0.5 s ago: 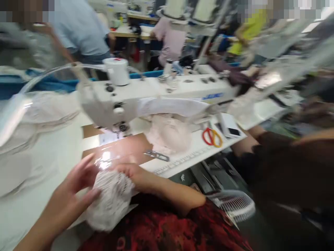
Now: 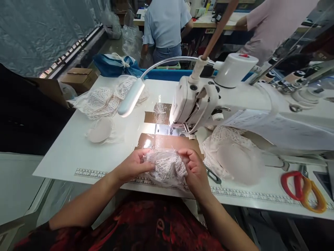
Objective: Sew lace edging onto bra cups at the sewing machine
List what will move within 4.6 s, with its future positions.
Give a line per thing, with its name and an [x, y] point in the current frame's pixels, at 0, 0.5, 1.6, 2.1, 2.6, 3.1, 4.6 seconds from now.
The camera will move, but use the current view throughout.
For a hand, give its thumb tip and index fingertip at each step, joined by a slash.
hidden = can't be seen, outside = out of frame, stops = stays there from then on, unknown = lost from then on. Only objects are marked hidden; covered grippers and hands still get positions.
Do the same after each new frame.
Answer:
white lace bra cup: [167, 168] [163, 163] [158, 172] [147, 180] [146, 175] [149, 177] [156, 138]
left hand: [157, 167]/[156, 163] [157, 158]/[166, 153] [147, 181]/[146, 179] [148, 183]/[151, 172] [148, 173]/[152, 166] [155, 165]/[152, 170] [168, 141]/[171, 137]
right hand: [177, 159]/[176, 153] [170, 161]/[173, 171] [173, 157]/[178, 162] [151, 171]/[151, 174] [155, 163]/[157, 167] [158, 163]/[161, 166] [178, 146]/[170, 138]

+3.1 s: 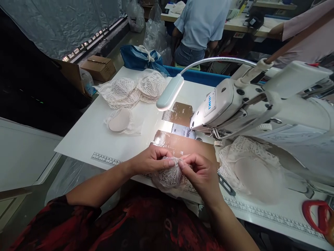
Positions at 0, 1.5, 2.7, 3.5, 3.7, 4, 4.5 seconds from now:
white lace bra cup: [168, 174] [173, 137] [171, 136] [173, 158] [172, 155] [172, 149] [171, 146]
left hand: [177, 163]/[171, 168] [186, 142]/[188, 139] [171, 145]/[179, 147] [179, 149]/[186, 141] [178, 146]/[186, 138] [180, 142]/[188, 135] [182, 148]/[178, 146]
right hand: [179, 162]/[181, 166] [195, 149]/[186, 140] [195, 149]/[187, 142] [194, 151]/[186, 142] [195, 148]/[186, 141] [194, 146]/[187, 139] [199, 149]/[191, 143]

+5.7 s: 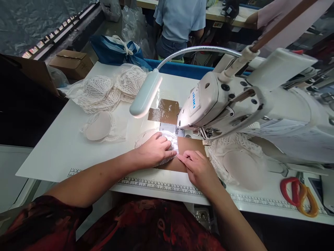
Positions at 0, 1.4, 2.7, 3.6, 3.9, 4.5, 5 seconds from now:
white lace bra cup: [157, 147] [158, 142] [160, 126] [158, 143] [159, 143] [161, 148] [160, 146]
left hand: [169, 154]/[176, 152] [166, 147]/[175, 141] [168, 133]/[176, 132] [171, 140]/[172, 139] [174, 141]/[175, 139] [174, 146]/[175, 141] [170, 145]/[175, 140]
right hand: [189, 162]/[176, 156] [186, 156]/[177, 151] [185, 145]/[175, 136] [184, 145]/[176, 139] stops

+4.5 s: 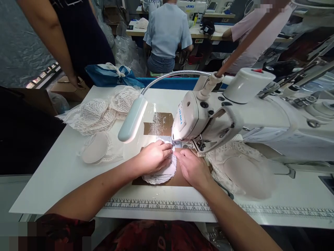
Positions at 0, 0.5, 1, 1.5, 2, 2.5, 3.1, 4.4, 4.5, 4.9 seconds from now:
white lace bra cup: [159, 163] [158, 161] [158, 154] [157, 149] [158, 145] stops
left hand: [171, 159]/[172, 154] [168, 158]/[173, 152] [166, 156]/[173, 151] [170, 156]/[172, 152] [170, 154]/[173, 150] [168, 148]/[171, 144] [168, 159]/[170, 156] [169, 160]/[170, 156] [169, 159]/[169, 157] [169, 163]/[170, 161]

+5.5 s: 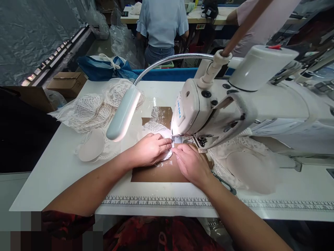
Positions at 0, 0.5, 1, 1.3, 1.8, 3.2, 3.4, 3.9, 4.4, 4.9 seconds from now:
white lace bra cup: [157, 139] [157, 139] [157, 138] [157, 137] [157, 136] [142, 123] stops
white lace bra cup: [92, 146] [92, 146] [92, 146] [92, 146] [92, 146] [75, 161] [101, 192] [159, 171] [166, 169] [162, 165]
left hand: [169, 155]/[173, 146] [169, 153]/[171, 150] [170, 152]/[173, 151] [170, 152]/[173, 148] [169, 152]/[172, 150] [83, 155]/[75, 158] [95, 186]/[94, 182] [161, 146]/[166, 142] [168, 155]/[170, 152] [167, 157]/[172, 145]
right hand: [179, 155]/[171, 149] [183, 152]/[174, 144] [180, 151]/[171, 146] [182, 151]/[173, 144] [181, 154]/[172, 148] [178, 155]/[173, 149] [178, 156]/[173, 151] [173, 164]/[174, 167] [179, 156]/[175, 150] [177, 154]/[173, 146]

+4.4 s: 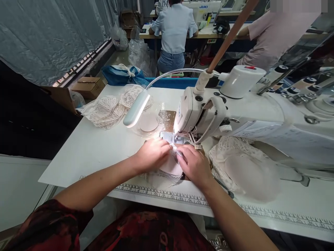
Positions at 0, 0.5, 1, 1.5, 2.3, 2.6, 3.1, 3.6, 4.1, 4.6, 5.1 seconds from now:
white lace bra cup: [166, 164] [163, 161] [160, 152] [158, 152] [157, 151] [157, 149] [158, 146] [158, 146] [159, 145] [161, 141] [160, 139]
left hand: [169, 151]/[171, 149] [168, 154]/[174, 145] [167, 148]/[175, 141] [169, 157]/[173, 151] [168, 154]/[173, 148] [168, 152]/[172, 145] [165, 148]/[173, 148] [164, 152]/[175, 149] [166, 149]/[175, 145] [167, 147]/[175, 141] [165, 151]/[171, 144]
right hand: [179, 154]/[176, 149] [178, 153]/[174, 146] [178, 151]/[175, 143] [183, 150]/[177, 147] [183, 151]/[174, 146] [181, 152]/[173, 147] [182, 154]/[172, 151] [180, 151]/[174, 145] stops

